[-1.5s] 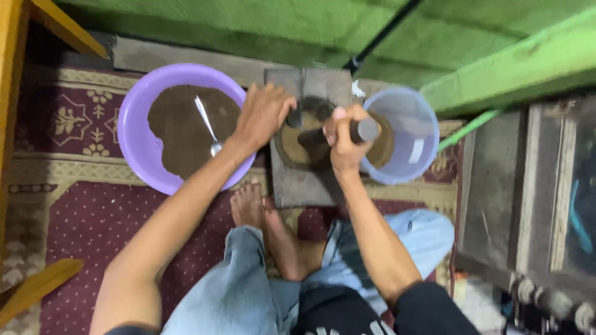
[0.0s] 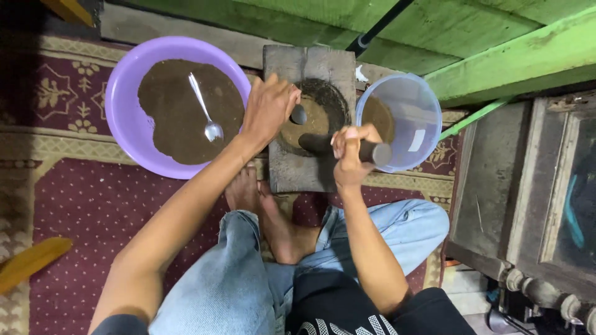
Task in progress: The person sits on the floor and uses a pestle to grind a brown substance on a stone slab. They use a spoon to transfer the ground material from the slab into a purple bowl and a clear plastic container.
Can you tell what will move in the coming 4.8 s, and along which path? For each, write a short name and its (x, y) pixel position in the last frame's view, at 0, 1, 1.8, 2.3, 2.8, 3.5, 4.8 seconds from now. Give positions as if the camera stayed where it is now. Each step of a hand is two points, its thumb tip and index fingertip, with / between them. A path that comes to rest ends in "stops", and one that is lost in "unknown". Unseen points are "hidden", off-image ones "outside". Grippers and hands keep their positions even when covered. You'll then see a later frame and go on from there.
dark cylindrical pestle: (345, 148) (385, 135) (358, 119) (350, 111) (361, 100) (326, 100) (370, 125)
metal spoon with dark handle: (294, 108) (295, 117) (293, 124) (284, 132) (283, 134) (286, 134) (289, 98)
left hand: (297, 90)/(289, 103) (300, 97)/(288, 111) (300, 108)/(289, 118) (283, 116)/(272, 130) (283, 123)/(276, 134) (282, 122)/(276, 137) (296, 89)/(288, 95)
right hand: (351, 126)/(346, 147) (408, 110)/(398, 134) (369, 89)/(362, 115) (361, 85)/(355, 106) (380, 68)/(375, 94) (327, 71)/(325, 97) (409, 104)/(400, 126)

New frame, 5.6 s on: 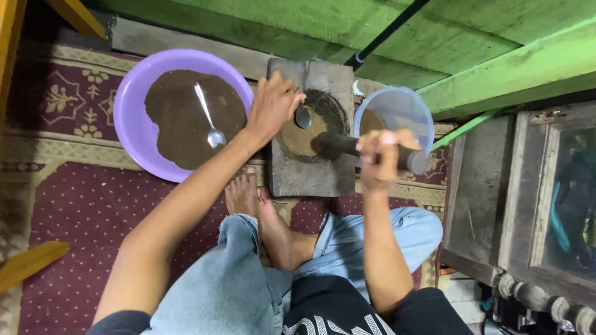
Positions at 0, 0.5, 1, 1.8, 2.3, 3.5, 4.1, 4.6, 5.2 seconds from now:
dark cylindrical pestle: (366, 151) (359, 153) (345, 146) (321, 124) (343, 142) (354, 150) (354, 146) (362, 126) (356, 112)
metal spoon with dark handle: (299, 111) (297, 115) (296, 111) (292, 102) (295, 113) (297, 120) (293, 126) (295, 136) (297, 132)
left hand: (307, 95)/(288, 104) (305, 97)/(287, 109) (303, 99)/(286, 109) (301, 90)/(285, 101) (299, 99)/(283, 111) (300, 104)/(289, 116) (293, 112)/(281, 127) (298, 125)/(290, 133) (299, 122)/(290, 130)
right hand: (388, 135)/(379, 157) (379, 135)/(374, 153) (357, 122)/(354, 143) (327, 98)/(320, 123) (353, 122)/(349, 143) (363, 133)/(358, 152) (366, 129)/(361, 149) (370, 105)/(364, 123) (364, 87)/(358, 108)

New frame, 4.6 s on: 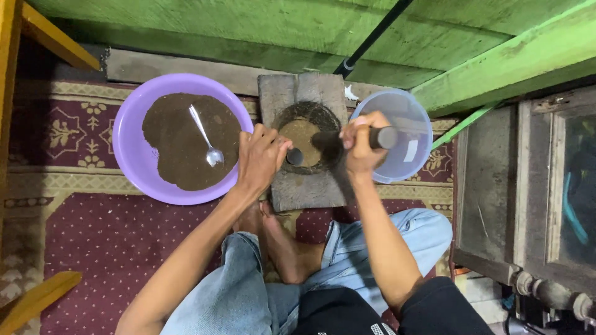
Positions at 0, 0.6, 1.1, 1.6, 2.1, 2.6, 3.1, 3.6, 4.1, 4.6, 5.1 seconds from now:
dark cylindrical pestle: (352, 139) (345, 126) (339, 118) (336, 127) (351, 127) (349, 146) (347, 155) (334, 160) (320, 147) (318, 152) (337, 154)
metal spoon with dark handle: (289, 153) (290, 148) (282, 154) (284, 159) (281, 145) (288, 127) (287, 126) (285, 128) (288, 121) (283, 124) (277, 140)
left hand: (290, 142)/(283, 150) (291, 139)/(283, 147) (280, 146)/(277, 154) (279, 151)/(276, 161) (285, 134)/(276, 140) (290, 114)/(277, 124) (287, 118)/(279, 123) (288, 119)/(278, 129) (288, 107)/(272, 130) (282, 112)/(271, 130) (276, 126)/(274, 133)
right hand: (359, 117)/(354, 136) (350, 100)/(347, 122) (345, 92)/(344, 115) (341, 102)/(340, 127) (355, 104)/(352, 127) (356, 118)/(353, 141) (354, 132)/(351, 154) (338, 135)/(337, 156) (317, 123)/(316, 147) (324, 129)/(322, 150) (343, 129)/(340, 152)

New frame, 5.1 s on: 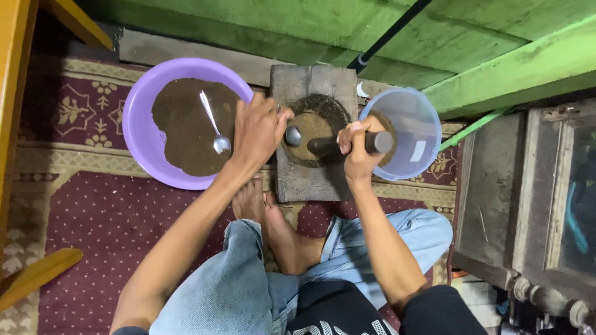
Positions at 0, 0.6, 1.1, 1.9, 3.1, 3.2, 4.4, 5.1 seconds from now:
dark cylindrical pestle: (348, 144) (356, 125) (348, 141) (356, 117) (344, 152) (342, 150) (364, 134) (353, 109)
metal spoon with dark handle: (288, 128) (291, 141) (293, 126) (296, 150) (305, 115) (309, 113) (293, 140) (294, 141)
left hand: (287, 114)/(285, 121) (294, 130)/(284, 138) (297, 114)/(291, 118) (292, 142)/(289, 151) (311, 101)/(296, 113) (310, 99)/(304, 111) (293, 127)/(279, 137) (292, 130)/(283, 144)
right hand: (355, 119)/(351, 143) (365, 102)/(360, 122) (359, 116)/(356, 136) (370, 90)/(363, 115) (344, 128)/(342, 151) (337, 127)/(334, 152) (370, 109)/(364, 133) (363, 84)/(360, 105)

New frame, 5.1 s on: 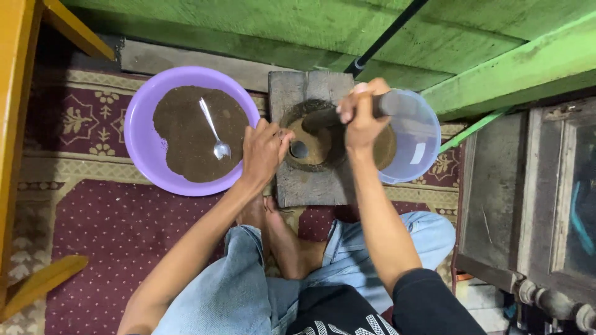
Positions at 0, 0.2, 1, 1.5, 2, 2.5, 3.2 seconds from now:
dark cylindrical pestle: (348, 113) (345, 116) (371, 142) (369, 141) (365, 149) (352, 158) (334, 145)
metal spoon with dark handle: (292, 145) (293, 145) (291, 124) (294, 120) (300, 116) (300, 121) (295, 117)
left hand: (289, 134)/(281, 149) (288, 138)/(284, 146) (293, 114)/(282, 126) (298, 111)/(287, 119) (304, 106)/(291, 114) (305, 113)/(292, 119) (297, 106)/(293, 108)
right hand: (358, 88)/(355, 108) (353, 92)/(350, 112) (382, 116)/(378, 138) (379, 115)/(376, 138) (378, 128)/(376, 147) (356, 135)/(354, 158) (339, 128)/(340, 141)

